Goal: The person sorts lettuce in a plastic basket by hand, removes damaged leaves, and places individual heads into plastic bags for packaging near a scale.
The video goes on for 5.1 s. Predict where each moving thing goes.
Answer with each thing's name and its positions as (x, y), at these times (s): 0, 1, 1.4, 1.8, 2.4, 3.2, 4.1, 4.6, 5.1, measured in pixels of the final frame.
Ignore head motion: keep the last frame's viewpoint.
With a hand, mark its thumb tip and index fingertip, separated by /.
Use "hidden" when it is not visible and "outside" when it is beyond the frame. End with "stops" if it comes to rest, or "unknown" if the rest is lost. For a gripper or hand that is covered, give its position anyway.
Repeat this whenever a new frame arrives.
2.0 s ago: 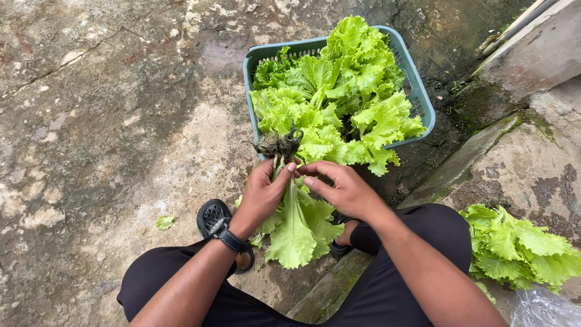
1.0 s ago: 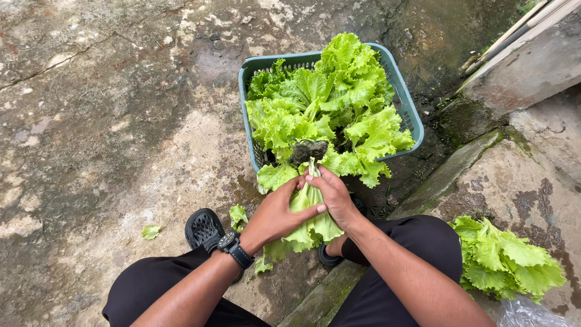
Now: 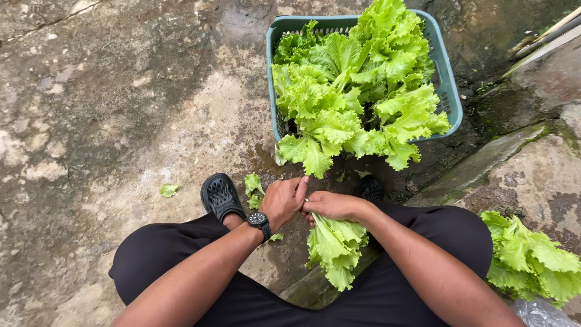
lettuce head with muddy roots: (334, 241) (326, 241) (326, 245) (334, 229) (321, 252) (339, 221) (341, 213) (340, 213) (386, 252)
left hand: (310, 183)/(300, 202) (306, 196)/(305, 203) (305, 188)/(292, 211) (285, 173)/(292, 191) (300, 185)/(295, 211) (296, 179)/(299, 206) (279, 175)/(283, 199) (288, 176)/(290, 204) (274, 217)/(263, 212)
right hand: (294, 213)/(305, 221) (295, 212)/(301, 216) (297, 218)/(310, 225) (310, 198)/(316, 207) (291, 221)/(299, 229) (303, 215)/(304, 213) (306, 209)/(306, 208) (302, 205)/(304, 204) unknown

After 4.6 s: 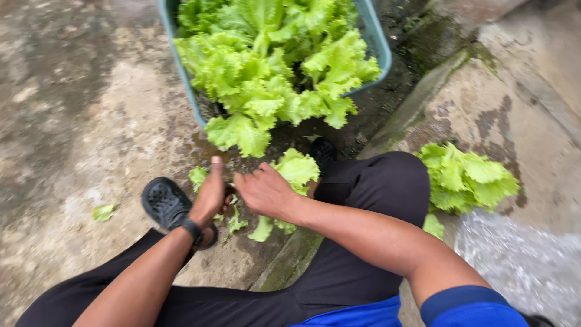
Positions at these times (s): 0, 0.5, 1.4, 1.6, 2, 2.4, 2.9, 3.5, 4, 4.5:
lettuce head with muddy roots: (283, 186) (338, 209) (417, 241) (430, 242) (427, 243) (282, 244) (291, 238) (284, 228) (267, 225) (278, 214)
left hand: (219, 163)/(234, 190) (224, 208)/(213, 205) (221, 208)/(212, 200) (220, 200)/(210, 193) (238, 200)/(232, 154) (248, 202)/(251, 192) (249, 190)/(249, 218) (246, 183)/(240, 207) (191, 171)/(226, 182) (225, 171)/(239, 198)

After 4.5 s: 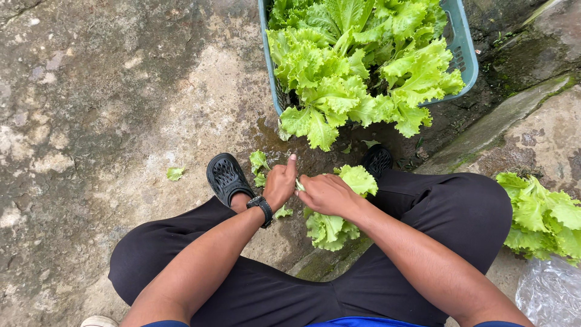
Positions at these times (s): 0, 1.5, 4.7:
lettuce head with muddy roots: (336, 211) (327, 218) (488, 286)
clear plastic bag: (549, 291) (549, 291) outside
left hand: (296, 159)/(301, 187) (310, 169)/(310, 182) (322, 167)/(320, 168)
right hand: (303, 198)/(307, 192) (301, 203)/(309, 201) outside

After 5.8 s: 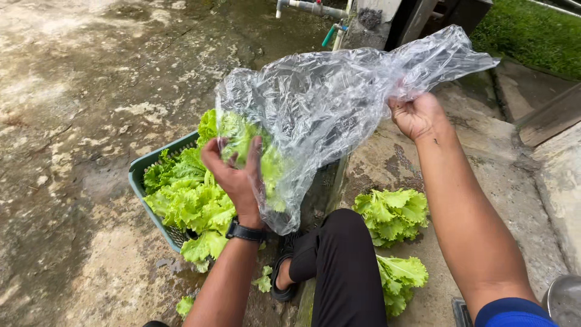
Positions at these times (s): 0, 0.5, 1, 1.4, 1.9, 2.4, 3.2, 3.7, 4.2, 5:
clear plastic bag: (322, 109) (301, 161) (324, 224) (341, 225) (351, 213) (361, 204) (365, 211) (406, 249) (301, 204) (327, 233)
left hand: (258, 140)/(222, 140) (187, 136)/(186, 136) (331, 143)/(311, 142) (252, 219)/(267, 214) (240, 227)/(249, 228) (272, 249)/(284, 250) (322, 224)/(316, 202) (433, 293)/(465, 272) (246, 223)/(254, 229) (236, 249)/(250, 261)
right hand: (400, 80)/(401, 77) (427, 86)/(397, 90) (342, 193)/(336, 191) (424, 237)/(403, 212) (429, 240)/(411, 213) (450, 162)/(429, 161) (414, 231)/(428, 218) (342, 214)/(344, 190) (324, 231)/(331, 234) (417, 179)/(406, 169)

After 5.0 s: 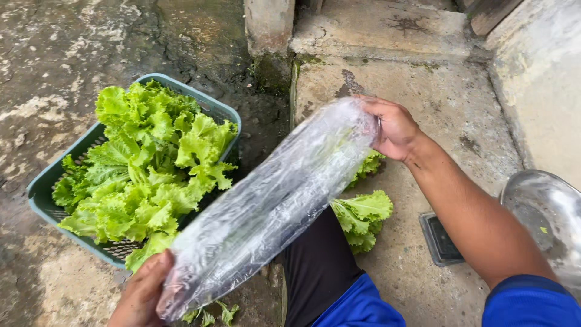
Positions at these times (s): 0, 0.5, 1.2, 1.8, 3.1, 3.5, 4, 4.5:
lettuce head with muddy roots: (361, 219) (361, 219) (377, 230) (398, 271) (347, 225) (338, 215) (348, 218) (348, 218)
clear plastic bag: (272, 204) (282, 196) (296, 158) (429, 242) (379, 237) (380, 224) (386, 230) (356, 224)
left hand: (169, 259)/(196, 262) (223, 249)/(205, 220) (279, 202)/(282, 166) (392, 263)/(407, 245) (343, 279)/(339, 267) (343, 270)/(339, 255) (369, 285)/(349, 216) (326, 192)/(321, 193)
right hand: (360, 111)/(347, 102) (383, 190)/(367, 153) (358, 219)/(361, 210) (374, 232)/(364, 226) (354, 217)/(348, 214) (346, 215)/(350, 212) (384, 262)/(386, 238) (310, 120)/(332, 119)

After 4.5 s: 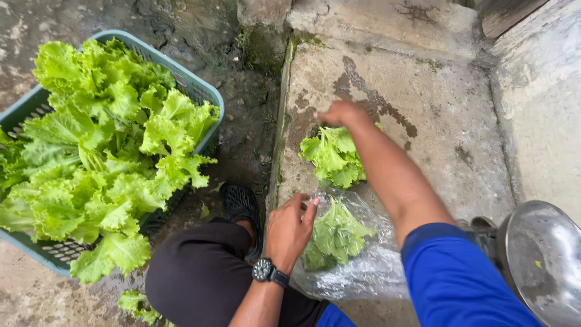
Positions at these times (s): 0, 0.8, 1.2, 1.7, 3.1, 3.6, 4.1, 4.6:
large lettuce bunch: (334, 154) (371, 144) (333, 166) (410, 254) (366, 231) (372, 230) (370, 233) (385, 228)
clear plastic bag: (350, 247) (369, 293) (369, 293) (369, 293) (397, 246) (395, 243) (391, 250) (405, 246)
left hand: (319, 207)/(312, 205) (306, 185)/(289, 168) (353, 191)/(296, 95) (409, 259)/(364, 156) (424, 314)/(438, 287) (390, 309)/(394, 269) (371, 310)/(360, 262) (363, 289)/(360, 263)
right hand: (308, 119)/(333, 119) (366, 129)/(371, 120) (328, 123)/(312, 114) (380, 164)/(372, 166) (370, 222)/(359, 212) (375, 246)/(355, 236) (406, 234)/(393, 219) (429, 230)/(416, 226)

